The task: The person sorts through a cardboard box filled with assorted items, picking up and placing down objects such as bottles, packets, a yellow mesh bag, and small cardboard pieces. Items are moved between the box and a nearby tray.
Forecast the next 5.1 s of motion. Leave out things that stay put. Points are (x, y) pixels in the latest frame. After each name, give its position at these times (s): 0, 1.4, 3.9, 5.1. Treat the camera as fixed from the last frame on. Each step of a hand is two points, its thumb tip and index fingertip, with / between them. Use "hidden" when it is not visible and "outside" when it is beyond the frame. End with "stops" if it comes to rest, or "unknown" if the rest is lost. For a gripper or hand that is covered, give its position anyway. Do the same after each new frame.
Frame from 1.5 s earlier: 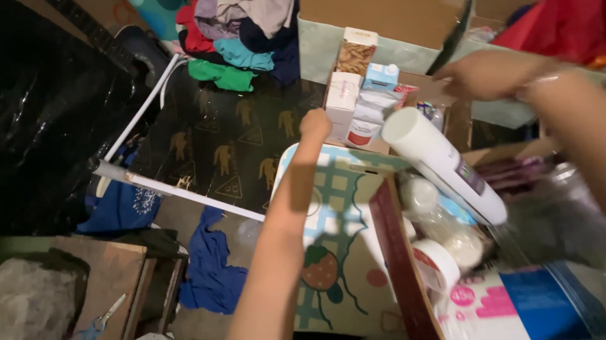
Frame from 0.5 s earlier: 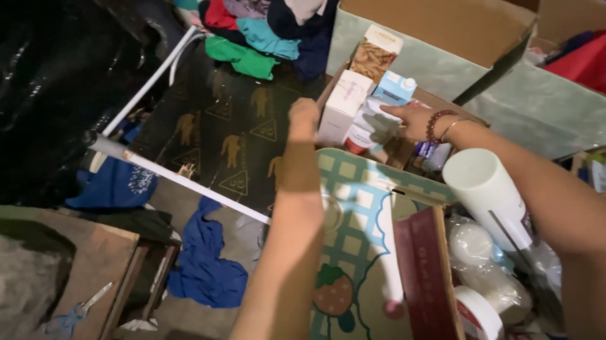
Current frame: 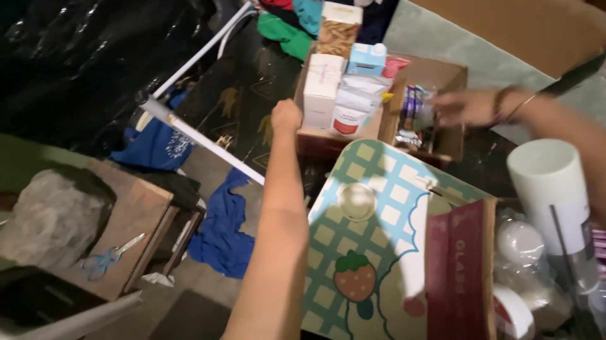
small red cardboard box with divider: (381, 109) (291, 82) (345, 127) (345, 127)
large open cardboard box: (521, 279) (521, 279) outside outside
left hand: (293, 109)/(293, 109) (246, 145)/(238, 146) (478, 261)/(480, 208) outside
right hand: (443, 124)/(427, 101) (338, 82)/(342, 82) outside outside

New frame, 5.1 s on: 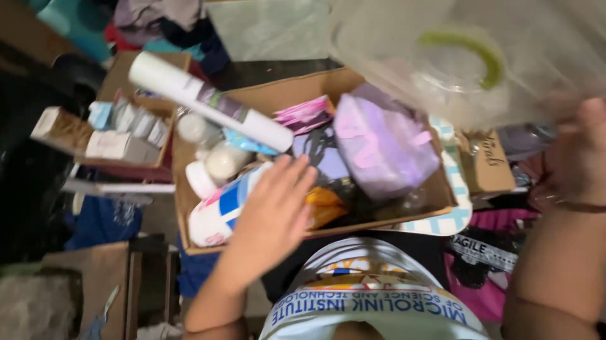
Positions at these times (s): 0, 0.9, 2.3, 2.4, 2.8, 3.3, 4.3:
clear plastic container with green handle: (469, 57) (506, 138) (489, 130) stops
lilac mesh bag with pink handles: (383, 144) (383, 144) (389, 139) (389, 137) (380, 130) (535, 80) (519, 133)
left hand: (307, 208)/(310, 168) (379, 189)/(385, 160) (337, 195)/(335, 157) (384, 207)/(382, 165) (398, 212)/(407, 181) (406, 211)/(416, 178) (402, 212)/(407, 191)
right hand: (583, 123)/(589, 112) (555, 165)/(555, 160) (413, 109)/(400, 95) (408, 112)/(395, 98) (380, 136)/(371, 123) (601, 39)/(601, 28) (448, 132)/(453, 128)

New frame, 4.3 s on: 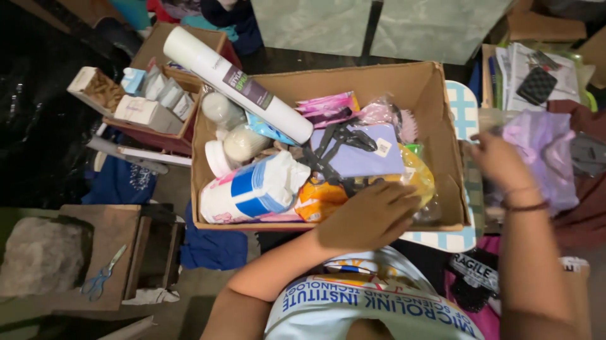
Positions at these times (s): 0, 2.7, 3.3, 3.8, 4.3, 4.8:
large open cardboard box: (329, 149) (358, 151) stops
tall white styling spray can: (239, 85) (101, 78) (117, 103) (128, 113) (129, 108) (128, 113)
left hand: (408, 225)/(416, 203) (71, 44)/(71, 49) (134, 95)/(100, 88) (144, 116)/(114, 94) (149, 109)/(114, 91) (144, 116)/(106, 103)
right hand: (467, 147)/(472, 144) (98, 76)/(72, 31) (136, 84)/(118, 55) (148, 97)/(128, 67) (151, 96)/(131, 67) (149, 98)/(146, 85)

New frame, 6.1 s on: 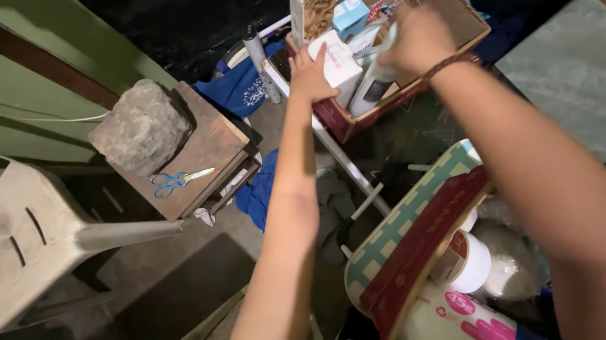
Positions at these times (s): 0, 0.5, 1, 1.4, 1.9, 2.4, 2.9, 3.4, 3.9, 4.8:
tall white styling spray can: (377, 76) (403, 25) (355, 16) (312, 27) (318, 30) (314, 39) stops
white carton with pink lettering: (338, 64) (349, 77) (350, 80) (350, 80) (350, 80) (343, 72) (335, 65) (341, 78) (323, 74) (323, 74)
white and blue cotton rolls pack: (464, 319) (464, 319) (464, 319) (464, 319) (464, 319) (464, 319) (464, 319) (464, 319) (464, 319) (391, 263)
left hand: (337, 94)/(322, 42) (359, 109)/(335, 47) (367, 21)/(354, 2) (326, 44)/(303, 14) (325, 49)/(300, 27) (363, 101)/(365, 72) (355, 94)/(359, 67) (356, 113)/(352, 70) (432, 168)/(441, 121) outside/(509, 337)
right hand: (382, 59)/(395, 25) (418, 10)/(435, 4) unknown

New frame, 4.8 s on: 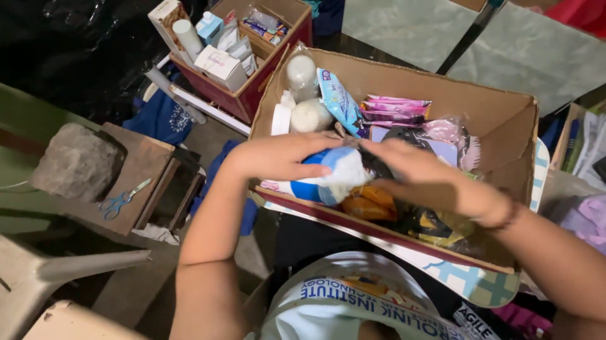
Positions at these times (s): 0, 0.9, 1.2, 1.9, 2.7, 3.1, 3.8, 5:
lilac mesh bag with pink handles: (587, 225) (587, 225) (587, 225) (587, 225) (587, 225) (587, 225) (587, 225) outside
white and blue cotton rolls pack: (317, 177) (388, 145) (388, 153) (398, 155) (387, 176) (396, 173) (411, 165) (559, 220)
left hand: (327, 170)/(345, 141) (388, 185)/(375, 118) (383, 191)/(396, 144) (385, 176)/(381, 146) (379, 185)/(380, 168) (388, 193)/(401, 177) (414, 182)/(439, 128) (585, 209)/(567, 190)
right hand: (376, 191)/(361, 144) (409, 164)/(402, 152) (369, 208)/(369, 180) (406, 183)/(407, 170) (416, 176)/(400, 164) (407, 161)/(403, 150) (445, 186)/(448, 137) outside

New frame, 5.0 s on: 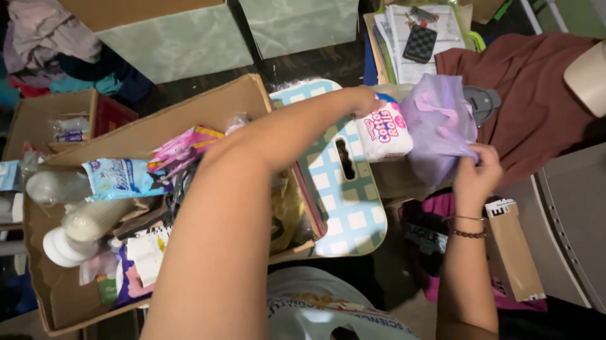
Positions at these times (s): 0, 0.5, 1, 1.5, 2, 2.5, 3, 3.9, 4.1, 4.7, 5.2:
large open cardboard box: (170, 203) (170, 203) (170, 203) (191, 205) (232, 200) (232, 200) (229, 200) (208, 181) (190, 186) (172, 195) (174, 193)
lilac mesh bag with pink handles: (440, 127) (414, 123) (352, 150) stops
white and blue cotton rolls pack: (383, 129) (354, 132) stops
bunch of pink fabric conditioner sachets: (185, 151) (185, 151) (185, 151) (185, 151) (185, 151) (214, 157) (280, 80) (347, 139) (315, 148) (258, 175) (258, 175)
left hand: (385, 113)/(370, 106) (383, 113)/(381, 55) (167, 180)/(161, 161) (44, 244)/(8, 225) (96, 205)/(63, 172) (145, 183)/(127, 159) (106, 183)/(99, 167) (81, 187)/(68, 198) (72, 226)/(68, 237) (59, 205)/(66, 168) (85, 241)/(65, 196)
right hand: (466, 151)/(465, 147) (422, 154)/(433, 131) (281, 194)/(260, 167) (286, 123)/(263, 89) (242, 153)/(232, 133) (221, 151)/(219, 145) (320, 104)/(312, 86) (369, 157)/(375, 142) (334, 155)/(337, 141) (238, 275)/(204, 272) (271, 231)/(257, 228)

